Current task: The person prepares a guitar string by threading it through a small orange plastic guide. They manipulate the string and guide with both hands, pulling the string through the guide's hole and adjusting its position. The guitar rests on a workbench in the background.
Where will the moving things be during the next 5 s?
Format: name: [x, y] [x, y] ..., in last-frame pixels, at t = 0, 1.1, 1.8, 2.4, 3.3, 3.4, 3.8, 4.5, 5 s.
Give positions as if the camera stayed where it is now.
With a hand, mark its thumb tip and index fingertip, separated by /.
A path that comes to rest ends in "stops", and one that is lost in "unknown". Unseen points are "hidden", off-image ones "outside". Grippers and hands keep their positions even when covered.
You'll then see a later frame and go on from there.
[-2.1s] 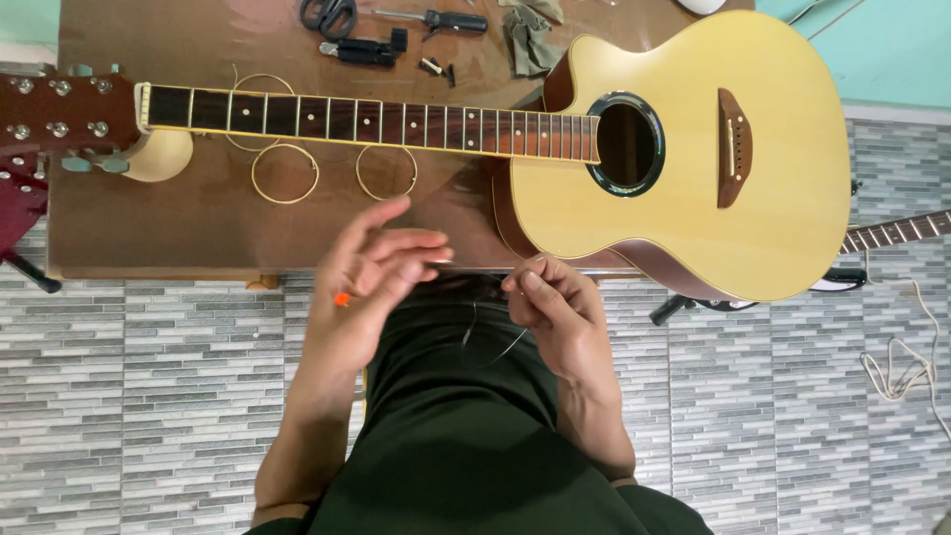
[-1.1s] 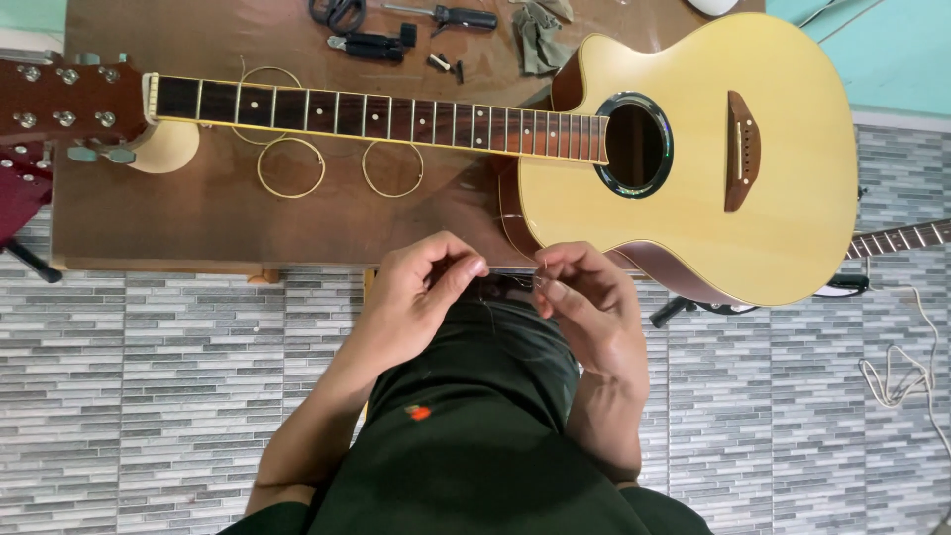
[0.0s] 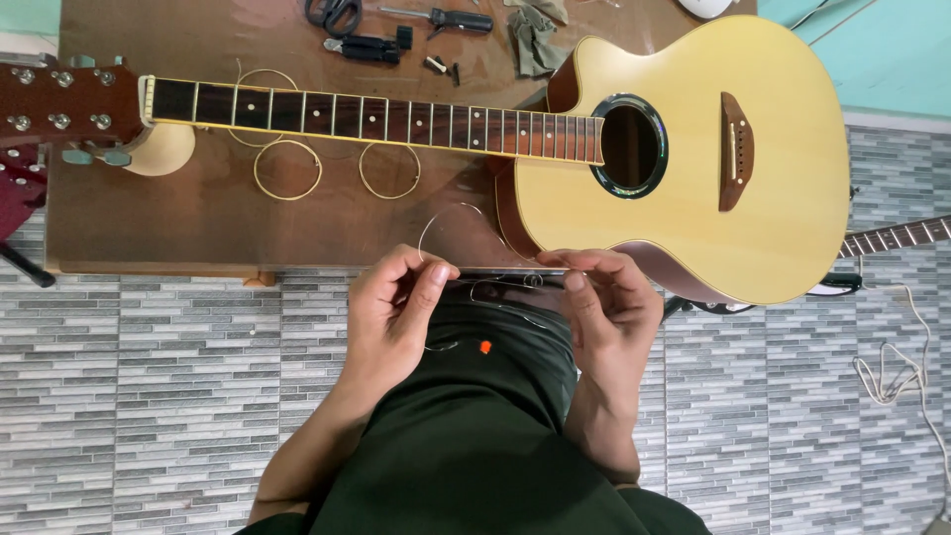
thin guitar string with orange tag: [487, 285] [489, 287] [500, 285] [518, 293] [501, 308] [491, 308] [486, 304] [475, 274] [469, 271]
left hand: [440, 268]/[452, 278] [442, 269]/[457, 279] [469, 272]/[402, 204] [518, 289]/[520, 276] [498, 276]/[502, 268] [485, 270]/[491, 261] [464, 255]/[468, 246] [421, 239]/[429, 231] [403, 215]/[402, 212]
right hand: [568, 269]/[569, 262] [547, 295]/[562, 257] [539, 280]/[559, 256] [524, 284]/[547, 266] [526, 280]/[527, 282] [536, 280]/[537, 281] [565, 276]/[564, 276] [649, 291]/[644, 279] [559, 322]/[536, 324]

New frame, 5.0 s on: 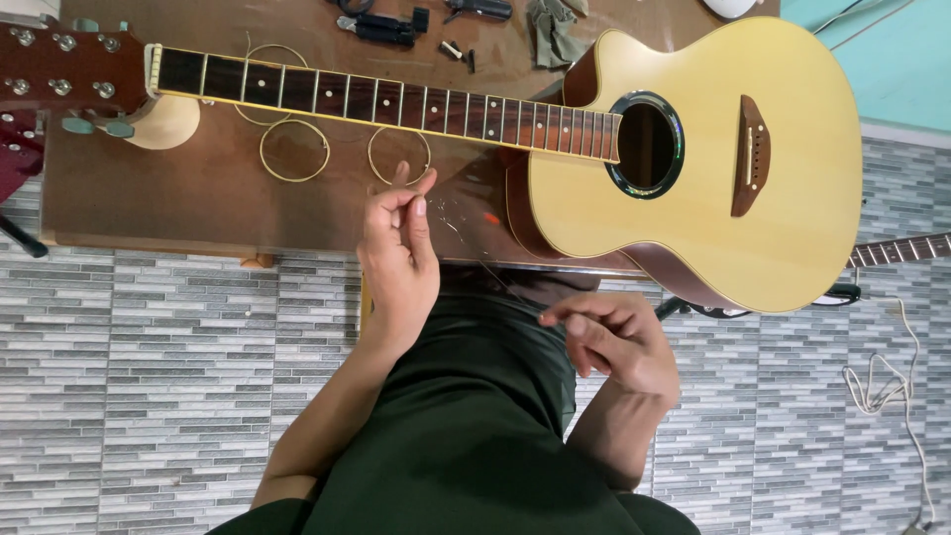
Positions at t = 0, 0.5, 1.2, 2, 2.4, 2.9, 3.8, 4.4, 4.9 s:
thin guitar string with orange tag: [483, 265] [510, 272] [516, 274] [533, 327] [559, 368] [551, 401] [552, 389] [544, 402] [545, 383]
left hand: [419, 204]/[418, 201] [504, 289]/[492, 262] [484, 262]/[491, 263] [514, 296]/[519, 295] [523, 339]/[529, 336] [540, 388]/[531, 376] [548, 395]/[530, 372] [547, 379]/[534, 355] [534, 345]/[530, 346]
right hand: [572, 321]/[548, 322] [727, 295]/[721, 248] [606, 290]/[587, 273] [534, 301]/[528, 300] [555, 339]/[548, 335] [558, 385]/[563, 382] [556, 385]/[558, 383] [552, 369]/[560, 369] [559, 346]/[560, 350]

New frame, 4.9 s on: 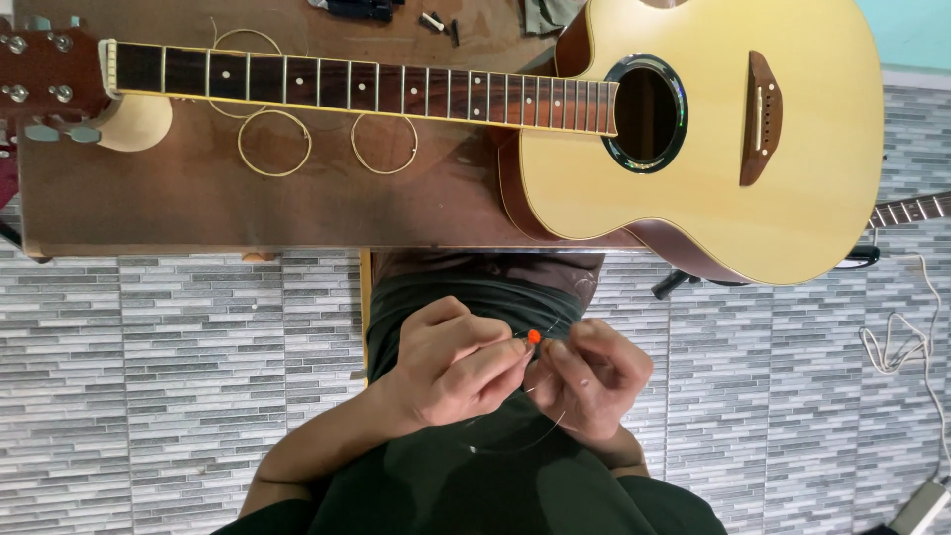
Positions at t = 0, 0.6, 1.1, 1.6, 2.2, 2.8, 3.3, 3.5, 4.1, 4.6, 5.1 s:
thin guitar string with orange tag: [538, 379] [529, 373] [536, 360] [536, 352] [523, 348] [521, 341] [516, 339] [515, 343] [516, 349] [527, 376] [526, 345]
left hand: [524, 341]/[517, 345] [535, 368]/[530, 331] [503, 305]/[526, 321] [526, 299]/[530, 295] [517, 313]/[523, 296] [518, 306]/[523, 299] [510, 297]/[513, 291] [501, 290]/[501, 285] [508, 309]/[507, 303] [521, 349]/[522, 310] [521, 331]/[520, 326]
right hand: [554, 337]/[554, 343] [524, 360]/[545, 342] [535, 341]/[552, 324] [550, 325]/[549, 321] [520, 330]/[527, 316] [525, 323]/[528, 310] [528, 302]/[526, 302] [536, 300]/[533, 297] [531, 319]/[534, 322] [538, 340]/[549, 342] [531, 376]/[552, 341]

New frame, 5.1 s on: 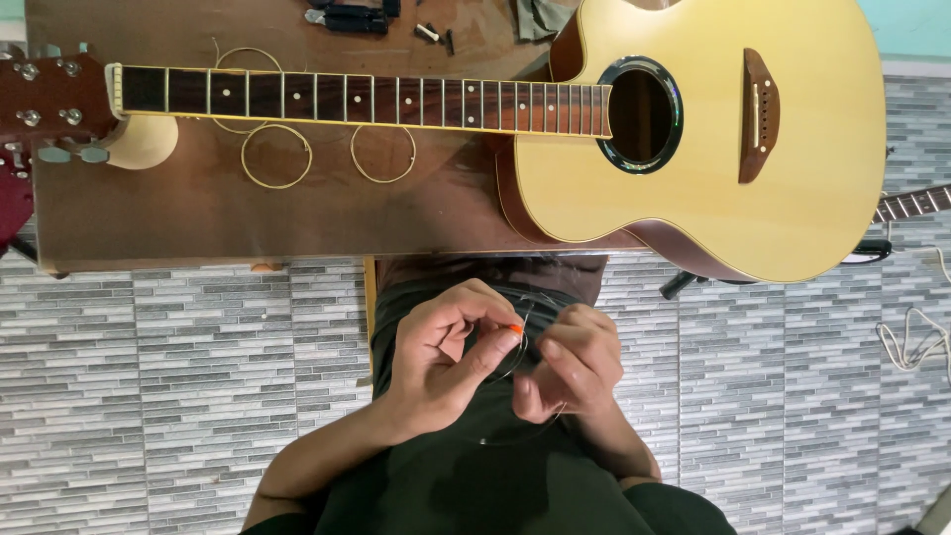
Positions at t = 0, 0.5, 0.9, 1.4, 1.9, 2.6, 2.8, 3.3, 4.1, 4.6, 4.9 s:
thin guitar string with orange tag: [520, 349] [504, 322] [514, 328] [507, 326] [501, 327] [527, 367] [531, 374] [520, 358] [524, 342] [496, 319] [479, 326]
left hand: [514, 335]/[514, 330] [486, 319]/[488, 315] [501, 327]/[508, 319] [510, 343]/[511, 327] [480, 300]/[478, 260] [459, 283]/[518, 337] [463, 266]/[519, 372] [478, 253]/[459, 376] [520, 359]/[478, 381] [481, 282]/[480, 269] [447, 273]/[454, 243]
right hand: [527, 380]/[546, 344] [599, 500]/[526, 431] [518, 399]/[512, 338] [518, 321]/[515, 321] [540, 310]/[536, 310] [557, 331]/[552, 327] [563, 341]/[555, 332] [552, 350]/[545, 339] [547, 335]/[537, 337] [531, 323]/[525, 327] [517, 326]/[509, 330]

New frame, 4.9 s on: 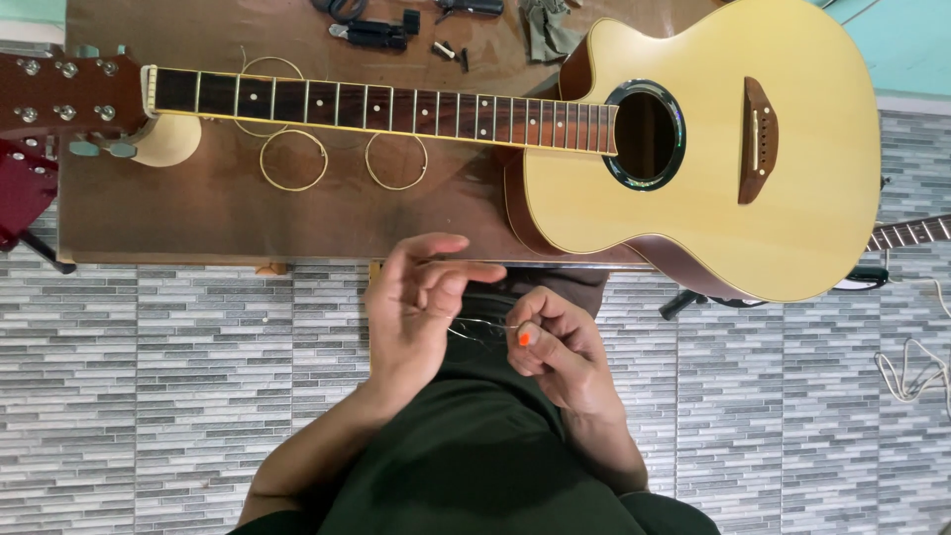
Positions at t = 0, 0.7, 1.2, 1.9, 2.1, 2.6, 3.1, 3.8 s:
thin guitar string with orange tag: [487, 325] [516, 314] [513, 323] [501, 295] [498, 297] [496, 289] [480, 267] [548, 272]
left hand: [461, 270]/[467, 243] [510, 295]/[520, 295] [496, 328]/[510, 325] [485, 285]/[483, 218] [475, 268]/[485, 211] [474, 269]/[483, 234] [425, 223]/[431, 200] [331, 148]/[355, 153]
right hand: [524, 328]/[515, 332] [533, 321]/[525, 321] [532, 310]/[522, 315] [524, 307]/[516, 307] [517, 311]/[507, 312] [529, 296]/[518, 295] [592, 266]/[596, 259] [805, 355]/[789, 353]

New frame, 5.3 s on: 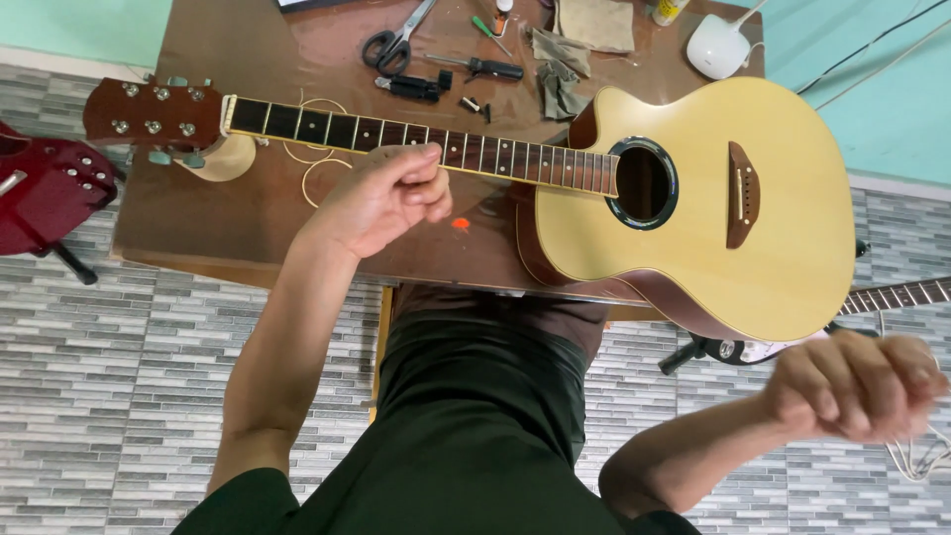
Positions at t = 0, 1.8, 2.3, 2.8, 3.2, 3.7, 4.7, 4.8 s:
thin guitar string with orange tag: [594, 275] [445, 201] [435, 340] [468, 304] [571, 283] [536, 293] [578, 297] [586, 301]
left hand: [438, 150]/[400, 184] [184, 226]/[197, 217] [357, 334]/[354, 332] [90, 277]/[105, 283] [362, 346]/[360, 353] [533, 327]/[562, 240] [578, 301]/[590, 293] [576, 301]/[586, 290]
right hand: [946, 403]/[927, 388] [733, 189]/[733, 178] [483, 364]/[463, 361] [670, 323]/[654, 316] [618, 290]/[600, 287] [535, 302]/[528, 300] [581, 301]/[589, 291] [577, 317]/[589, 299]

